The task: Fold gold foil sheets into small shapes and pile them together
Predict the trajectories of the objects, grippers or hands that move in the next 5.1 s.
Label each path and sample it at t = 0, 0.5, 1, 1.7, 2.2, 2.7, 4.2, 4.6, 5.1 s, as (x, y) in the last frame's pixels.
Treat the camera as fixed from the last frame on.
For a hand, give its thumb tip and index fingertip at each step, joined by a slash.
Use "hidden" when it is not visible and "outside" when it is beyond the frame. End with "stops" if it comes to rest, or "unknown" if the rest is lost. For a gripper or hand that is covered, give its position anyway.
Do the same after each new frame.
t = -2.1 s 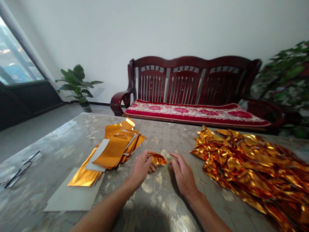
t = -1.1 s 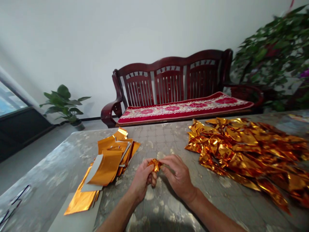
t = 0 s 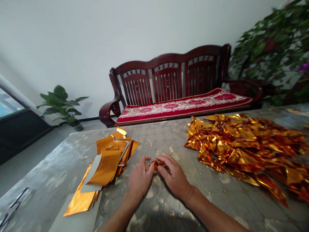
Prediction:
small folded gold foil piece: (156, 164) (155, 165) (156, 166) (156, 167) (157, 168) (162, 163) (157, 169) stops
left hand: (152, 163)/(151, 161) (154, 167)/(155, 169) (156, 168)/(158, 168) (155, 167)/(156, 169) (154, 167)/(155, 169) (149, 163)/(152, 160) (154, 167)/(156, 169) (154, 169)/(155, 173) (148, 163)/(150, 159)
right hand: (159, 166)/(155, 158) (161, 164)/(156, 158) (159, 164)/(156, 163) (160, 165)/(159, 168) (161, 166)/(156, 167) (166, 155)/(166, 159) (160, 165)/(158, 169) (161, 167)/(158, 171) (167, 163)/(163, 165)

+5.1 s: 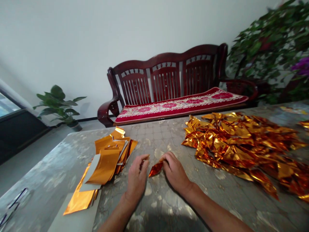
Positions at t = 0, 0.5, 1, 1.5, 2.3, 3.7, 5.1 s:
left hand: (146, 161)/(149, 158) (153, 169)/(154, 163) (152, 167)/(154, 163) (151, 165)/(150, 160) (153, 164)/(155, 162) (134, 177)/(141, 175) (139, 167)/(140, 168)
right hand: (165, 161)/(161, 163) (163, 162)/(162, 161) (164, 157)/(160, 159) (163, 163)/(158, 162) (164, 163)/(157, 158) (210, 132)/(206, 127) (161, 160)/(156, 159)

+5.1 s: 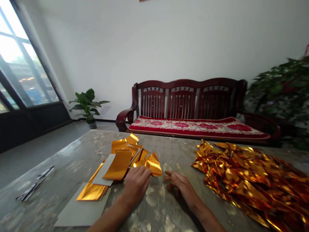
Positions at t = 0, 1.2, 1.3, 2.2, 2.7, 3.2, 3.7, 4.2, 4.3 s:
gold foil sheet with white backing: (151, 164) (165, 170) stops
left hand: (150, 174)/(150, 176) (163, 184)/(164, 187) (163, 183)/(163, 187) (159, 177)/(156, 182) (159, 176)/(156, 180) (159, 177)/(156, 179) (163, 182)/(167, 181) (163, 188)/(164, 184) (161, 189)/(162, 184)
right hand: (172, 173)/(165, 172) (178, 182)/(170, 181) (176, 182)/(171, 180) (177, 176)/(178, 180) (176, 176)/(178, 180) (177, 176)/(179, 180) (176, 176)/(179, 177) (173, 178)/(175, 173) (175, 177)/(176, 173)

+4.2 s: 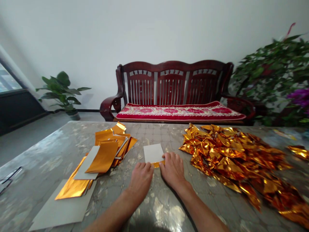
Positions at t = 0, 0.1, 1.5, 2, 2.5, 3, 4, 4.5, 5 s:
left hand: (152, 173)/(153, 169) (150, 174)/(151, 169) (151, 169)/(153, 168) (151, 169)/(153, 168) (151, 169)/(153, 167) (151, 169)/(153, 167) (152, 166)/(153, 163) (152, 165)/(152, 168) (150, 163)/(150, 168)
right hand: (162, 162)/(163, 158) (164, 161)/(165, 157) (168, 157)/(169, 159) (171, 158)/(170, 153) (171, 158)/(170, 152) (171, 157)/(170, 152) (162, 163)/(162, 164) (161, 164)/(160, 165) (164, 162)/(162, 164)

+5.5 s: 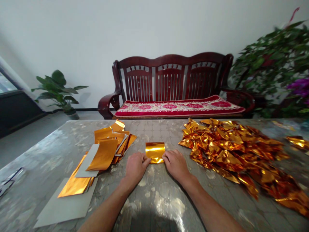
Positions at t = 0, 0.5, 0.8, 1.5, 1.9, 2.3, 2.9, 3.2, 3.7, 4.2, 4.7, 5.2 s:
gold foil sheet with white backing: (155, 153) (155, 152) (155, 152) (155, 153) (152, 152) (150, 155) (149, 172) (148, 175) (149, 173) (156, 153) stops
left hand: (149, 158)/(145, 163) (150, 159)/(145, 161) (150, 160)/(151, 157) (147, 168)/(153, 163) (150, 171)/(152, 169) (154, 172)/(159, 170) (149, 160)/(148, 149) (149, 161)/(146, 154) (145, 157)/(145, 159) (149, 158)/(152, 158) (151, 162)/(151, 164) (149, 158)/(146, 161)
right hand: (164, 156)/(164, 160) (163, 157)/(164, 159) (164, 158)/(164, 158) (162, 157)/(163, 147) (172, 153)/(172, 145) (161, 157)/(163, 153) (155, 165)/(155, 161) (154, 167)/(154, 163) (155, 165)/(155, 164) (164, 157)/(160, 158) (161, 162)/(161, 165) (161, 157)/(162, 159)

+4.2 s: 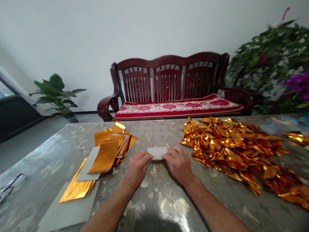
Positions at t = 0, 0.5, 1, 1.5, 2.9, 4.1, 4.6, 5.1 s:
gold foil sheet with white backing: (157, 153) (157, 155) (156, 155) (156, 155) (157, 158) (156, 158) (160, 161) (161, 158)
left hand: (151, 159)/(153, 158) (153, 162)/(153, 165) (150, 159)/(148, 162) (150, 160)/(147, 159) (149, 160)/(151, 155) (152, 172)/(160, 173) (156, 169)/(157, 164) (155, 163)/(157, 161)
right hand: (165, 157)/(162, 158) (163, 162)/(163, 165) (163, 158)/(164, 160) (164, 158)/(164, 158) (164, 166)/(161, 169) (162, 165)/(160, 163) (172, 168)/(162, 161) (175, 164)/(164, 159)

